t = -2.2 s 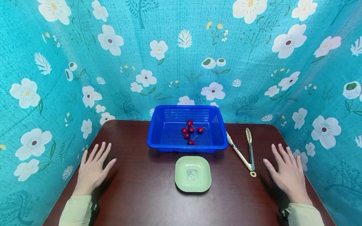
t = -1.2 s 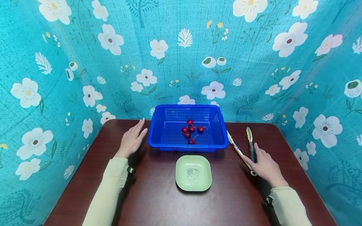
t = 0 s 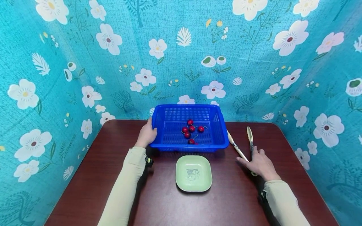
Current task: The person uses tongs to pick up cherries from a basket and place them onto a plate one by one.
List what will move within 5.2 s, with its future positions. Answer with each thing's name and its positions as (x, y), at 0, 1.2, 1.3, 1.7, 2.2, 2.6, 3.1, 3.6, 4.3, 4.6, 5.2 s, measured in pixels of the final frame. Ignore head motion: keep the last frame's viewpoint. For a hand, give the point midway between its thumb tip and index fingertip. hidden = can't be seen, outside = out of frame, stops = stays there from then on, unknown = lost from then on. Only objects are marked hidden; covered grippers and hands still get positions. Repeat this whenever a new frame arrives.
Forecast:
metal tongs with cream tips: (245, 151) (245, 150) (245, 150) (245, 151) (245, 151) (246, 150) (248, 149) (254, 143) (257, 137) (255, 136) (249, 134)
right hand: (250, 153) (252, 156) (252, 156) (251, 157) (251, 157) (252, 155) (256, 151) (261, 147) (264, 144) (262, 143) (255, 140)

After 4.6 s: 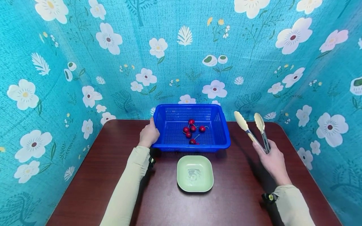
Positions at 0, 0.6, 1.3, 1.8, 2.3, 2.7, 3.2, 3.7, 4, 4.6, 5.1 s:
metal tongs with cream tips: (257, 136) (251, 134) (242, 131) (235, 130) (228, 128) (220, 127) (213, 127) (207, 125) (205, 125) (204, 127) (203, 129)
right hand: (264, 143) (257, 139) (249, 137) (243, 134) (235, 132) (227, 130) (221, 129) (215, 127) (214, 126) (212, 129) (210, 132)

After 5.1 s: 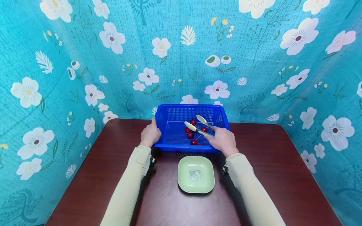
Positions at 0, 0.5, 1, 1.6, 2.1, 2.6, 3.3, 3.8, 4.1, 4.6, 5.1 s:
red cherry: (193, 122) (193, 122) (193, 122) (193, 122) (194, 122) (193, 121) (192, 120) (191, 119) (191, 117) (190, 116) (189, 112)

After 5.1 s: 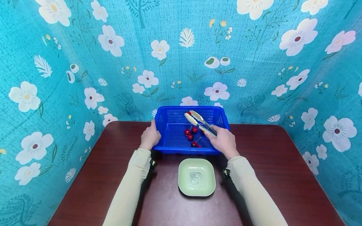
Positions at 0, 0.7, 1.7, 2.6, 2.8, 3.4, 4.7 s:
metal tongs with cream tips: (203, 126) (209, 126) (220, 135) (222, 153) (222, 157) (221, 167) (218, 173)
red cherry: (189, 114) (195, 114) (201, 121) (196, 138) (196, 143) (193, 155) (193, 162)
right hand: (212, 129) (220, 131) (233, 143) (236, 161) (237, 165) (235, 174) (231, 178)

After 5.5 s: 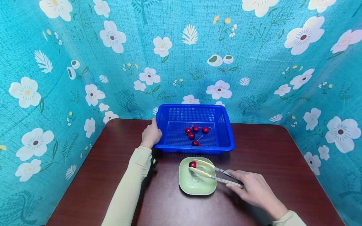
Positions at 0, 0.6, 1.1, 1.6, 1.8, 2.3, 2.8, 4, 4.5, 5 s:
metal tongs with cream tips: (217, 174) (216, 173) (217, 172) (215, 172) (213, 172) (213, 171) (214, 172) (214, 167) (215, 160) (217, 134)
right hand: (229, 180) (229, 179) (230, 178) (227, 178) (226, 177) (225, 176) (226, 177) (227, 173) (228, 166) (230, 141)

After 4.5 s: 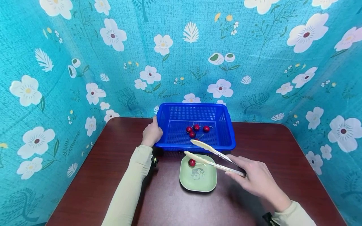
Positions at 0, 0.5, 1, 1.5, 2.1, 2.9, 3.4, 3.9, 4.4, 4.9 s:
metal tongs with cream tips: (216, 159) (218, 133) (207, 122) (205, 125) (208, 128) (209, 132) stops
right hand: (229, 166) (231, 140) (220, 128) (216, 129) (219, 132) (220, 136) stops

